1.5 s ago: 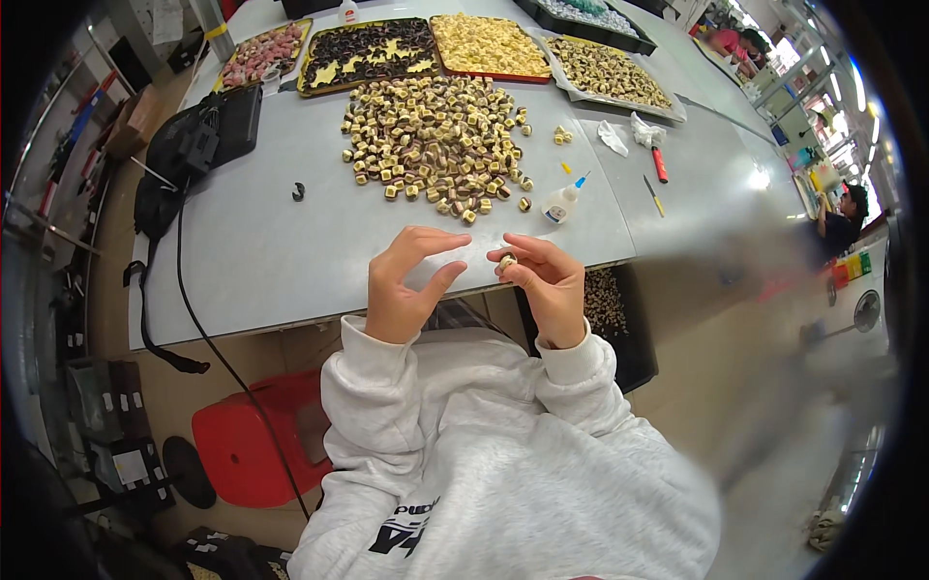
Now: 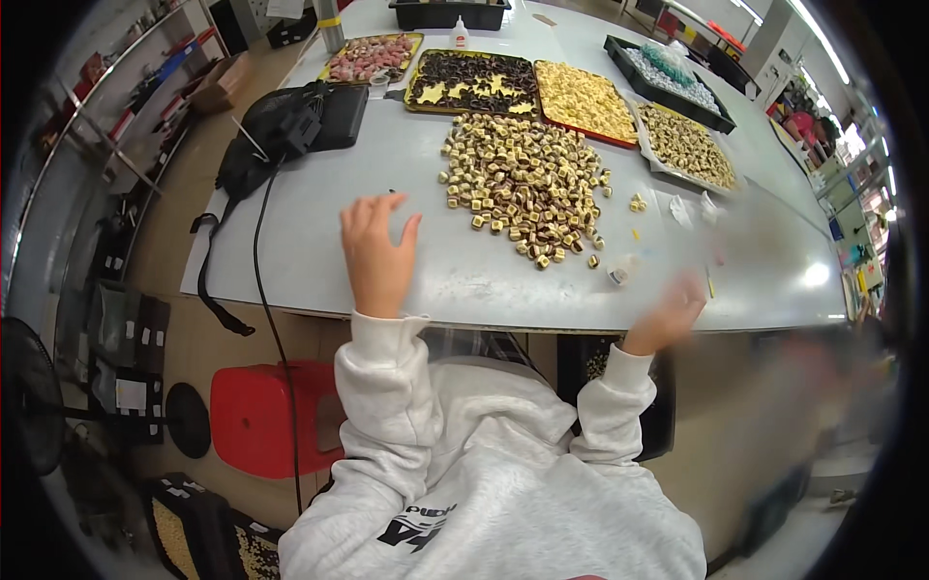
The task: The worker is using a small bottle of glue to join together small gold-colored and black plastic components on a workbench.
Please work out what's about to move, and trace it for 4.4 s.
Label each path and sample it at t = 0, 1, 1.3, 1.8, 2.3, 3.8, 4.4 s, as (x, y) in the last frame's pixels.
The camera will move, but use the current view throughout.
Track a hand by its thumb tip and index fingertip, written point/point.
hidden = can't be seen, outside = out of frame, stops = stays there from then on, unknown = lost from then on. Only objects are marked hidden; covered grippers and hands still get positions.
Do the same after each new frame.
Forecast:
small glue bottle with blue nozzle: (620, 273) (620, 273) (620, 273) (620, 273) (615, 263) (641, 262) (661, 271)
black U-shaped plastic clip: (383, 203) (383, 203) (383, 203) (383, 203) (381, 203) (457, 239) hidden
left hand: (413, 212)/(406, 204) (378, 200)/(368, 200) (376, 200)/(364, 199) (389, 211)/(385, 212) (393, 201)/(386, 202) (461, 243)/(463, 235) (477, 256)/(478, 247)
right hand: (679, 283)/(686, 273) (661, 270)/(673, 263) (660, 267)/(671, 261) (605, 264)/(628, 248) (602, 262)/(623, 249) (630, 264)/(650, 240) (653, 269)/(662, 267)

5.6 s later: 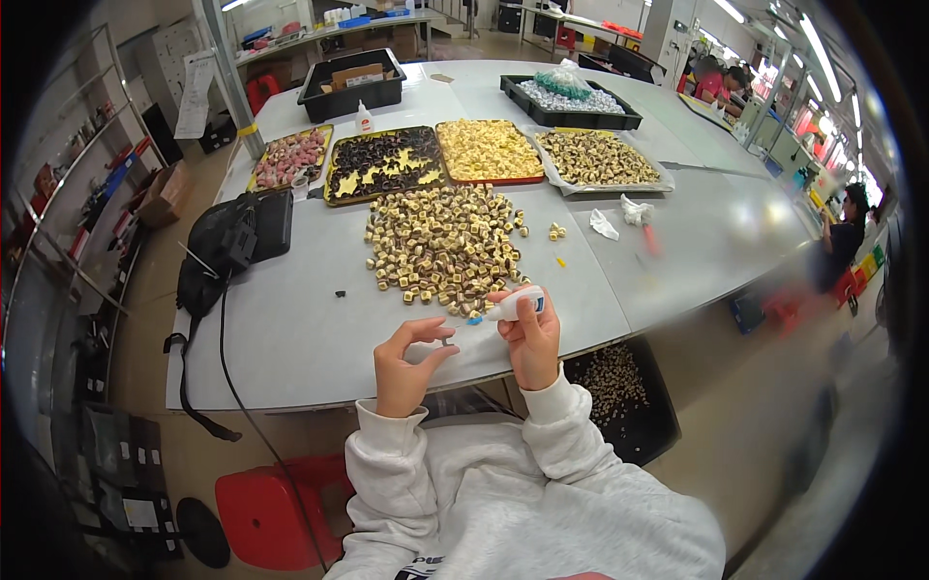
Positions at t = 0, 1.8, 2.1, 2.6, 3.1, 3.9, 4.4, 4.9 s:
black U-shaped plastic clip: (446, 341) (425, 341) (425, 342) (451, 342) (448, 342) (447, 344) (449, 347) (445, 336)
left hand: (452, 351)/(440, 322) (432, 349)/(418, 316) (429, 351)/(415, 317) (450, 348)/(435, 317) (454, 350)/(436, 318) (453, 351)/(436, 320) (454, 354)/(438, 321) (450, 344)/(431, 313)

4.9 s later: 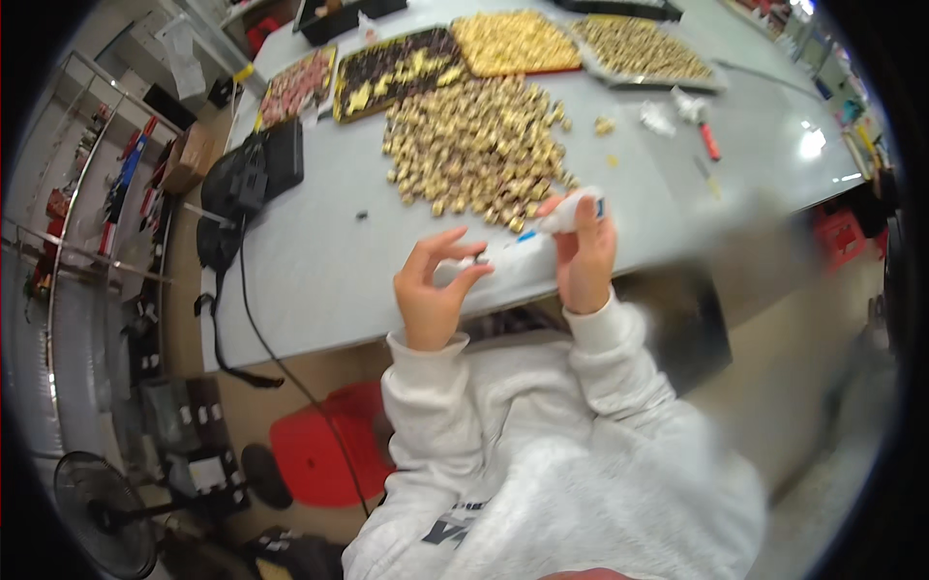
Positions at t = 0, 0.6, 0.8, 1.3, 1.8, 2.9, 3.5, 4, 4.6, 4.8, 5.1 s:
small glue bottle with blue nozzle: (570, 212) (607, 197) stops
black U-shaped plastic clip: (479, 258) (472, 257) (472, 254) (470, 260) (473, 260) (480, 275) (475, 279) (515, 256) hidden hidden hidden
small gold plastic cube: (608, 126) (608, 126) (608, 126) (602, 130) (632, 121) (489, 274) (486, 281) (521, 258) hidden hidden hidden
left hand: (486, 267)/(460, 233) (477, 267)/(456, 233) (479, 263)/(459, 229) (477, 267)/(457, 234) (482, 268)/(461, 233) (480, 284)/(464, 250) (487, 288)/(472, 262) (472, 279)/(456, 255) (462, 272)/(456, 257) unknown
right hand: (586, 199)/(566, 198) (596, 206)/(612, 186) (622, 176)/(632, 160) (603, 136)/(605, 126) (627, 127)/(630, 121) (500, 272)/(496, 261) (496, 278)/(478, 263) (529, 258)/(508, 241) (530, 249)/(524, 245) (527, 252)/(521, 249) (524, 247)/(520, 238)

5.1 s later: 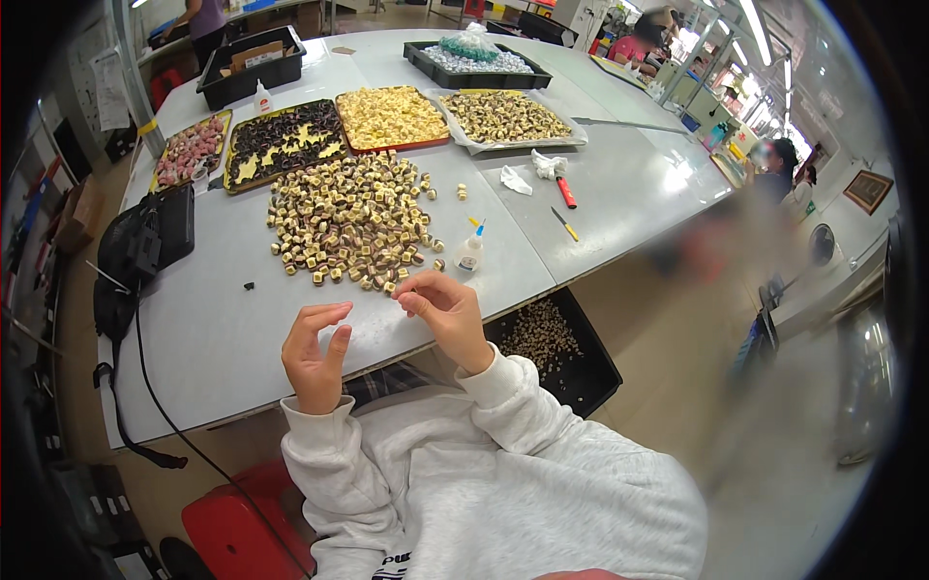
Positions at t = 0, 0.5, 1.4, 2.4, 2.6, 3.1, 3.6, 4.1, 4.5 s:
small glue bottle with blue nozzle: (470, 252) (470, 252) (470, 252) (470, 252) (470, 252) (476, 249) (487, 247) (497, 248) (505, 245)
right hand: (403, 299)/(399, 292) (403, 296)/(396, 285) (403, 294)/(398, 284) (460, 249)/(453, 244) (506, 253)/(503, 247) (454, 255)/(470, 236) (472, 248)/(482, 231) (487, 248)/(492, 225) (499, 245)/(505, 222)

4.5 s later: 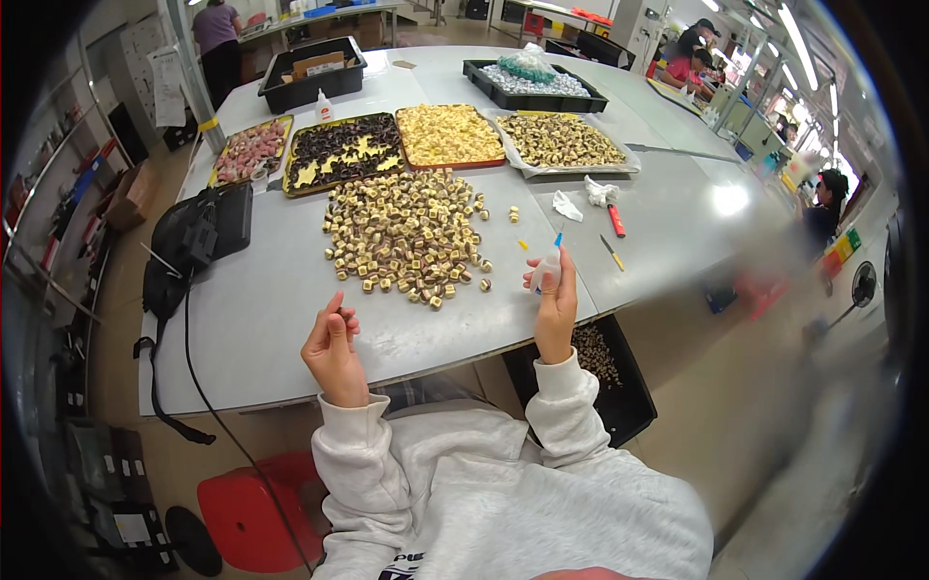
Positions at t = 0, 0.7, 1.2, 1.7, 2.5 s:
small glue bottle with blue nozzle: (549, 270) (495, 291) (490, 294) (486, 298) hidden
left hand: (336, 315)/(338, 295) (440, 334)/(435, 318) (445, 341)/(443, 323) stops
right hand: (544, 270)/(551, 247) (532, 272)/(501, 268) unknown

